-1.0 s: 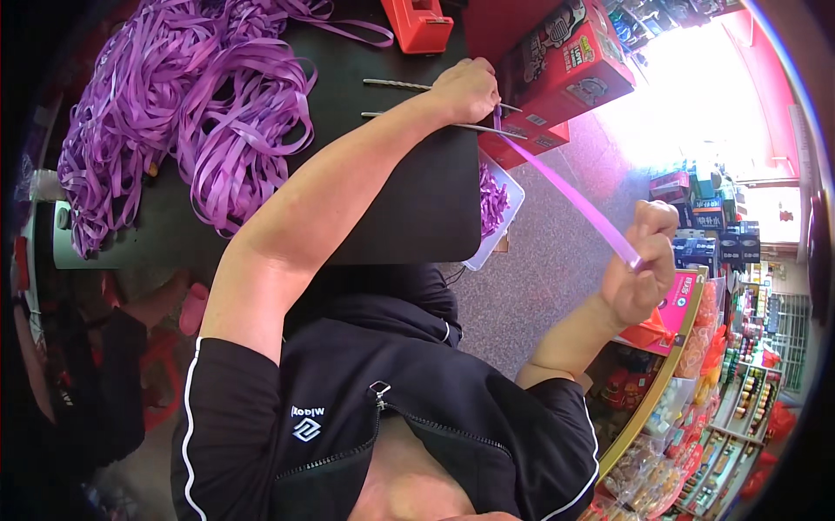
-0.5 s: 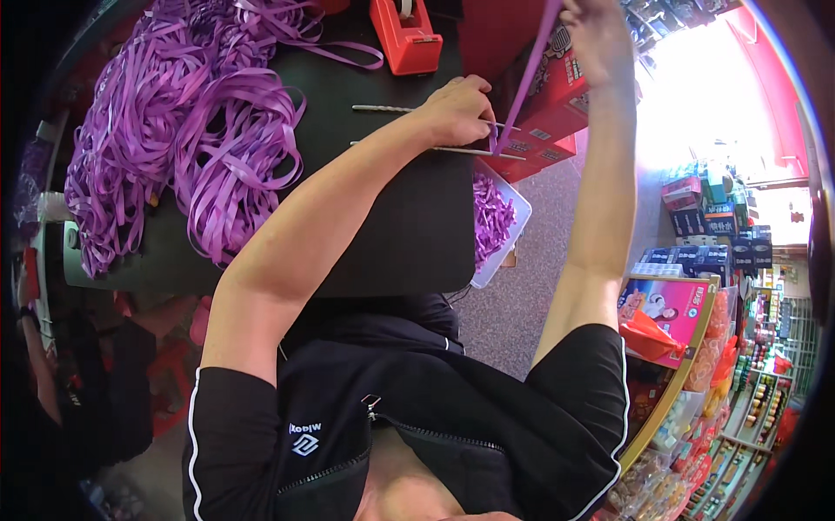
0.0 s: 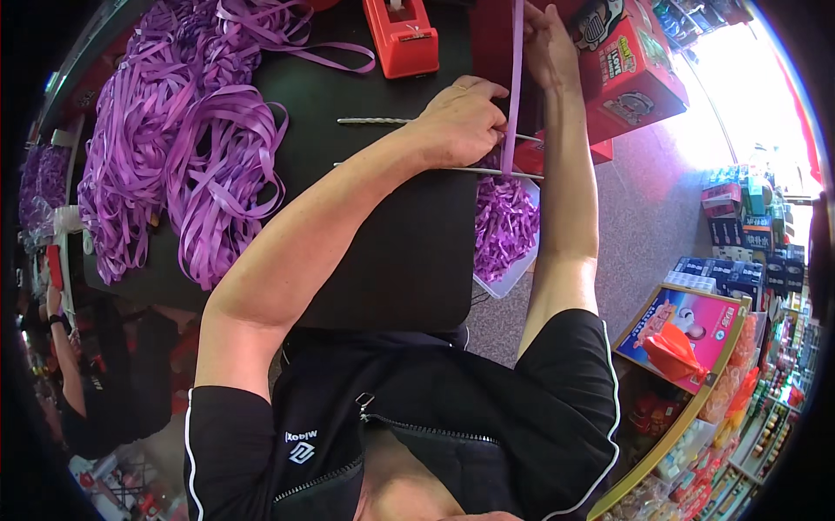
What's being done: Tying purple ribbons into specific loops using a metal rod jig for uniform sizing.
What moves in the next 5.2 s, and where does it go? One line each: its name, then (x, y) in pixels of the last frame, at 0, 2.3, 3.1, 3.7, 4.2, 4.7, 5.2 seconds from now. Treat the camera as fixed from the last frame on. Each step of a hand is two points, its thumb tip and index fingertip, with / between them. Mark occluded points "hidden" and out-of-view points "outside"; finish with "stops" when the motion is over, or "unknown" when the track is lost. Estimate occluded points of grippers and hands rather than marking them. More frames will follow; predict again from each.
purple ribbon: (514, 98) (517, 123) (513, 156) (512, 176) (516, 169) (525, 184) (518, 184)
left hand: (495, 134)/(499, 129) (502, 137)/(504, 126) (503, 125)/(513, 119) (529, 136)/(530, 155) (508, 107)/(518, 121) (518, 113)/(559, 123) (471, 98)/(528, 120)
right hand: (545, 6)/outside (543, 78)/(515, 84) (544, 175)/(510, 186) (534, 161)/(509, 180) (560, 122)/(540, 103) outside/(440, 8) (455, 6)/(458, 21)

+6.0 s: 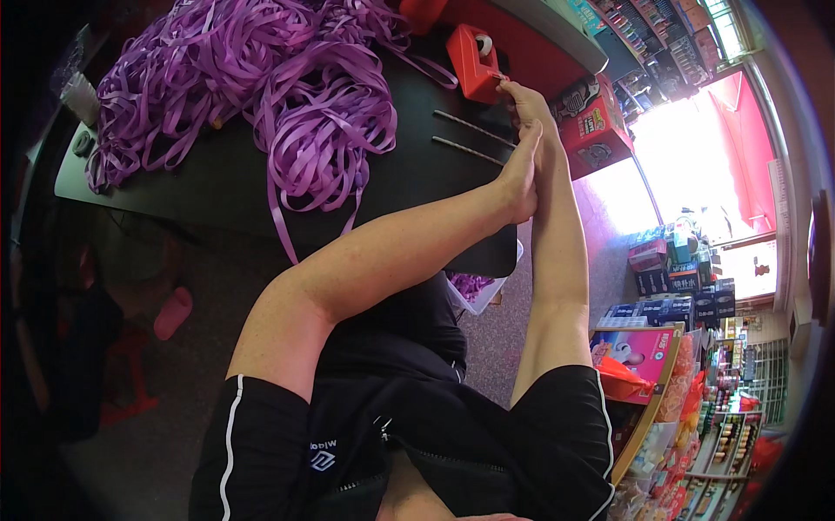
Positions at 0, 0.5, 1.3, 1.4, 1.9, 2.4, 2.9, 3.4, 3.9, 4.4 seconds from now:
piece of clear tape: (496, 76) (494, 75) (500, 95) (533, 111) (556, 161) (549, 159) (539, 161) hidden hidden hidden
left hand: (533, 123)/(560, 144) (532, 118)/(557, 140) (529, 117)/(555, 148) (539, 124)/(554, 149) (559, 160)/(553, 159) (554, 161)/(550, 163) (544, 145)/(542, 146) (538, 136)/(538, 143) (538, 138)/(542, 144) (536, 136)/(534, 145)
right hand: (502, 82)/(496, 91) (498, 82)/(491, 91) (508, 96)/(499, 104) (543, 114)/(529, 122) (571, 160)/(555, 168) (574, 163)/(554, 160) (551, 166)/(543, 163) (527, 163)/(530, 167) (523, 166)/(531, 175) (515, 171)/(502, 159)

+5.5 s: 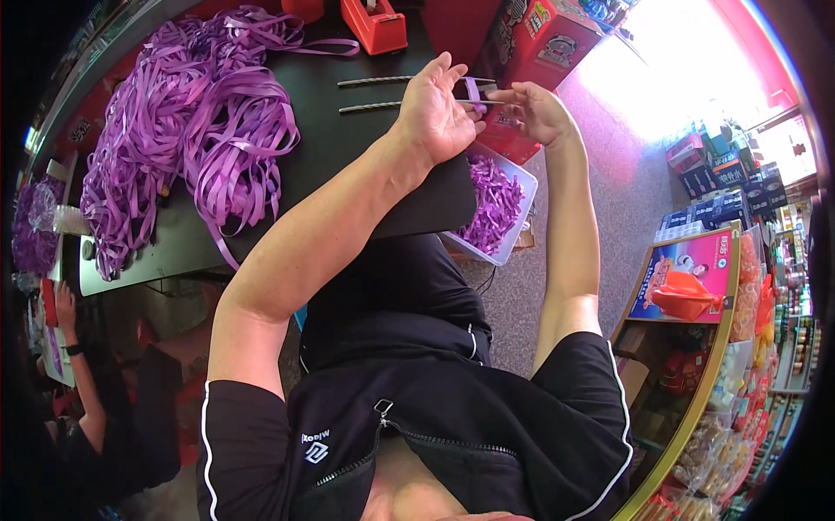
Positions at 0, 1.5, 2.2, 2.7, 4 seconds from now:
right hand: (514, 85)/(494, 94) (466, 94)/(459, 91) (467, 92)/(482, 85) (476, 85)/(486, 90) (481, 80)/(484, 94)

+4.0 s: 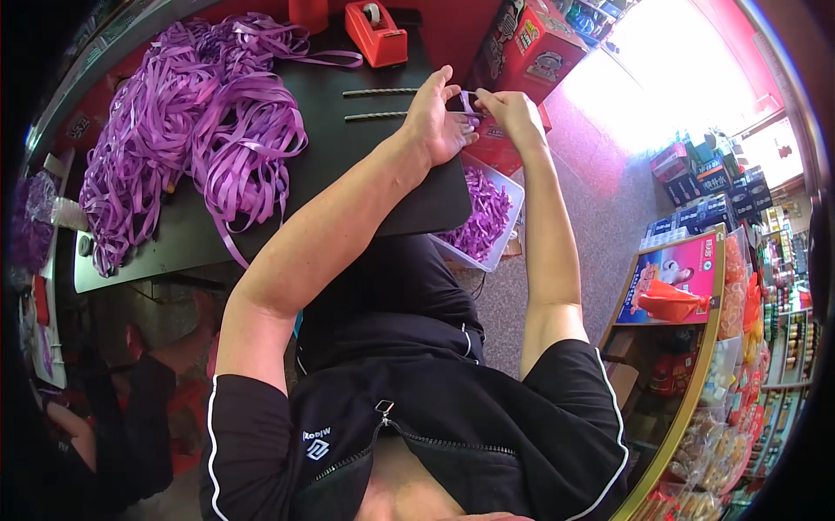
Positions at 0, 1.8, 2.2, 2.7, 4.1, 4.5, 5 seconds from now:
purple ribbon: hidden (226, 268) (226, 250) (319, 189) (545, 138) (482, 96) (467, 109)
left hand: (452, 69)/(464, 92) (179, 251)/(179, 239) (220, 262)/(206, 254) (308, 252)/(286, 219) (533, 118)/(534, 116) (478, 79)/(482, 77) (475, 92)/(472, 90)
right hand: (477, 93)/(478, 107) (556, 128)/(550, 120) (304, 146)/(283, 139) (290, 162)/(268, 144) (553, 147)/(548, 145) (500, 105)/(492, 106) (473, 117)/(465, 116)

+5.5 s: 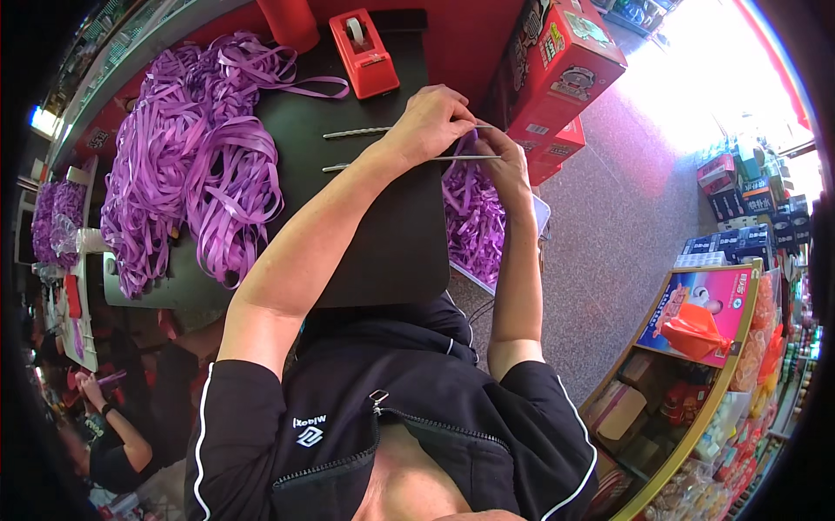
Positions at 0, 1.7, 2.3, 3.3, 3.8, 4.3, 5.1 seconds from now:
purple ribbon: (466, 141) (455, 175) (450, 187) (506, 243) (555, 205) (545, 195) (533, 156)
left hand: (471, 124)/(471, 120) (464, 123)/(459, 115) (460, 120)/(455, 120) (467, 119)/(459, 114) (468, 127)/(466, 116) (471, 91)/(466, 92) (317, 1)/outside
right hand: (479, 140)/(475, 126) (452, 230)/(452, 225) (448, 256)/(446, 248) (512, 399)/(515, 361) (654, 297)/(648, 290) (625, 292)/(631, 280) (636, 297)/(640, 290)

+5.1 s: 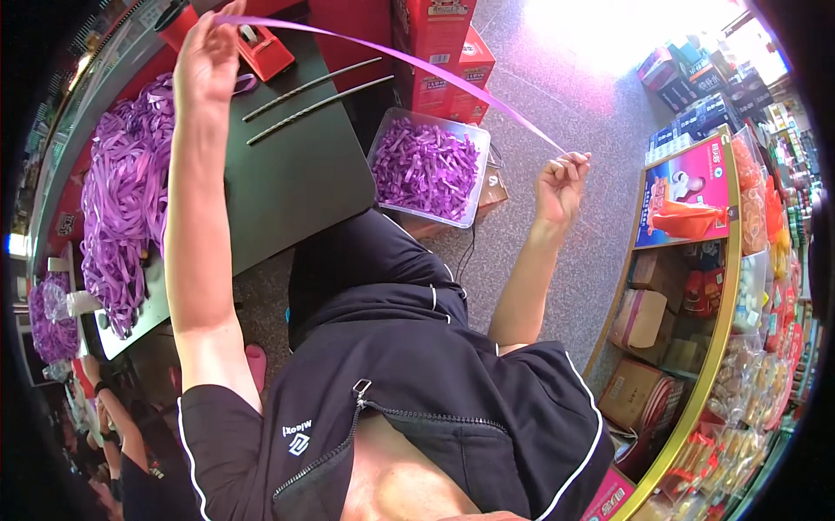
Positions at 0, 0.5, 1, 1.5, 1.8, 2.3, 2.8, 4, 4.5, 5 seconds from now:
purple ribbon: (415, 61) (287, 180) (281, 312) (283, 305) (280, 296) (295, 291) (286, 296) (381, 69) (371, 85) (360, 92)
left hand: (207, 20)/(221, 13) (108, 260)/(109, 246) (165, 310)/(157, 297) (260, 294)/(249, 280) (272, 298)/(258, 285) (290, 300)/(278, 285) (269, 271)/(264, 253) (348, 49)/(347, 47) (364, 65)/(360, 65) (354, 71)/(351, 71)
right hand: (593, 167)/(593, 158) (560, 139)/(562, 129) (398, 162)/(387, 144) (282, 279)/(272, 268) (284, 282)/(277, 274) (301, 286)/(296, 279) (288, 266)/(279, 248) (397, 69)/(395, 69) (379, 89)/(376, 86) (367, 87)/(364, 81)

